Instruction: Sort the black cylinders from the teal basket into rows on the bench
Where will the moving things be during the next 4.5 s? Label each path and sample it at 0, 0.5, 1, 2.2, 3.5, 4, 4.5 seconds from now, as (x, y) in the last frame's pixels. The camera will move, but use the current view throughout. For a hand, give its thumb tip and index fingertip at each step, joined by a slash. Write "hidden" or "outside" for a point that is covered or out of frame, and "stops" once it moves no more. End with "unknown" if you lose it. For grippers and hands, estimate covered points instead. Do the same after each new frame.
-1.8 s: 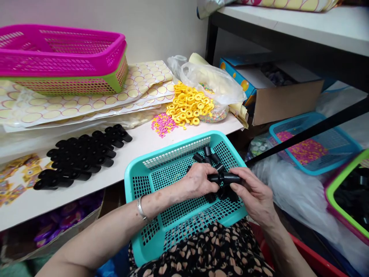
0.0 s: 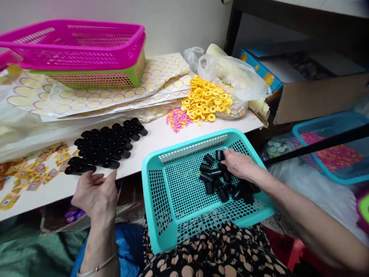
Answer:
black plastic cylinder: hidden (238, 169) (283, 178) (256, 191) (93, 174) (91, 168) (91, 168)
black plastic cylinder: hidden hidden (237, 177) (239, 185) (80, 174) (78, 168) (78, 168)
black plastic cylinder: hidden hidden hidden hidden hidden (225, 196) (273, 184)
left hand: (117, 168)/(98, 167) (202, 173)/(206, 176) (230, 174)/(232, 179) (246, 200)/(248, 191) (104, 172)/(90, 174) (155, 164)/(150, 160) (232, 176)/(237, 178)
right hand: (223, 162)/(224, 160) (236, 176)/(233, 169) (274, 183)/(276, 168) (249, 197)/(245, 178) (229, 177)/(224, 171) (230, 199)/(226, 197) (273, 192)/(276, 179)

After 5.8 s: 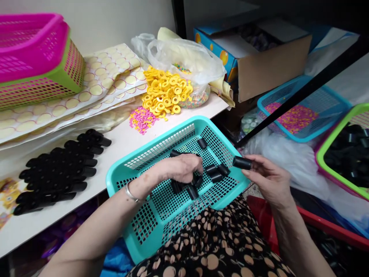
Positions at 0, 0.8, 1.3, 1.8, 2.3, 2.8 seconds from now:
black plastic cylinder: (242, 163) (224, 172) hidden hidden hidden hidden
black plastic cylinder: hidden hidden (209, 178) (217, 167) (213, 164) (213, 167)
black plastic cylinder: hidden hidden (195, 160) (195, 162) (201, 161) (202, 165)
left hand: (192, 176)/(198, 180) (185, 160)/(200, 150) (185, 168)/(191, 171) (191, 166)/(200, 163) (206, 173)/(207, 166) (211, 180)/(210, 168)
right hand: (244, 172)/(247, 158) (231, 184)/(228, 166) (208, 183)/(208, 186) (217, 175)/(211, 162) (215, 167)/(207, 158) (214, 167)/(206, 160)

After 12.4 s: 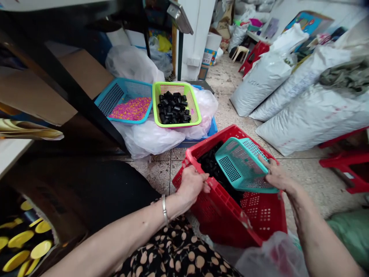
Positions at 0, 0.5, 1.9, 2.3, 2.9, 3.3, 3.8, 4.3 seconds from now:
teal plastic basket: (239, 159) (241, 157) (224, 176) (218, 166) (215, 170) (219, 170) (208, 187) (215, 185)
large red plastic crate: (232, 191) (227, 182) (218, 195) (215, 189) (221, 181) stops
heap of black cylinders: (216, 171) hidden (196, 197) (194, 194) (191, 184) stops
left hand: (210, 175)/(206, 176) (214, 146)/(210, 149) (169, 180)/(167, 177) (163, 181)/(159, 173) (197, 168)/(205, 163) (195, 165)/(205, 158) (183, 179)/(195, 173) (191, 177)/(201, 169)

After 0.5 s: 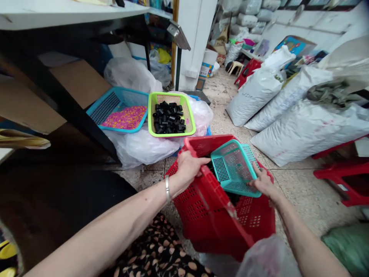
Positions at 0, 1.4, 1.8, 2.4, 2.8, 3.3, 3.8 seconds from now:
teal plastic basket: (236, 168) (219, 189) (213, 179) (209, 182) (213, 183) (202, 201) (209, 199)
large red plastic crate: (222, 196) (211, 210) (209, 204) (216, 194) stops
heap of black cylinders: hidden (187, 214) (185, 211) (181, 202) stops
left hand: (207, 159)/(204, 162) (160, 194)/(158, 191) (154, 195)/(150, 186) (191, 180)/(199, 174) (189, 176)/(200, 170) (176, 192)/(189, 185) (184, 189)/(195, 181)
right hand: (251, 179)/(254, 161) (235, 209)/(232, 180) (222, 198)/(231, 175) (218, 198)/(220, 177) (226, 199)/(236, 183) (215, 215)/(217, 219) (219, 203)/(218, 199)

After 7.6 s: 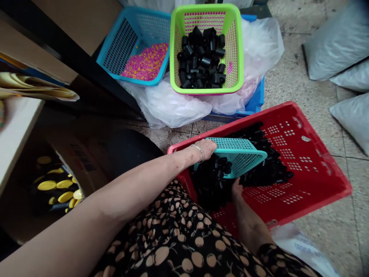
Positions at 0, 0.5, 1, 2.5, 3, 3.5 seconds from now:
teal plastic basket: hidden (231, 156) (229, 156) (230, 160) (224, 163) (206, 169)
heap of black cylinders: hidden (216, 176) (216, 173) (218, 172) (222, 174) (234, 187)

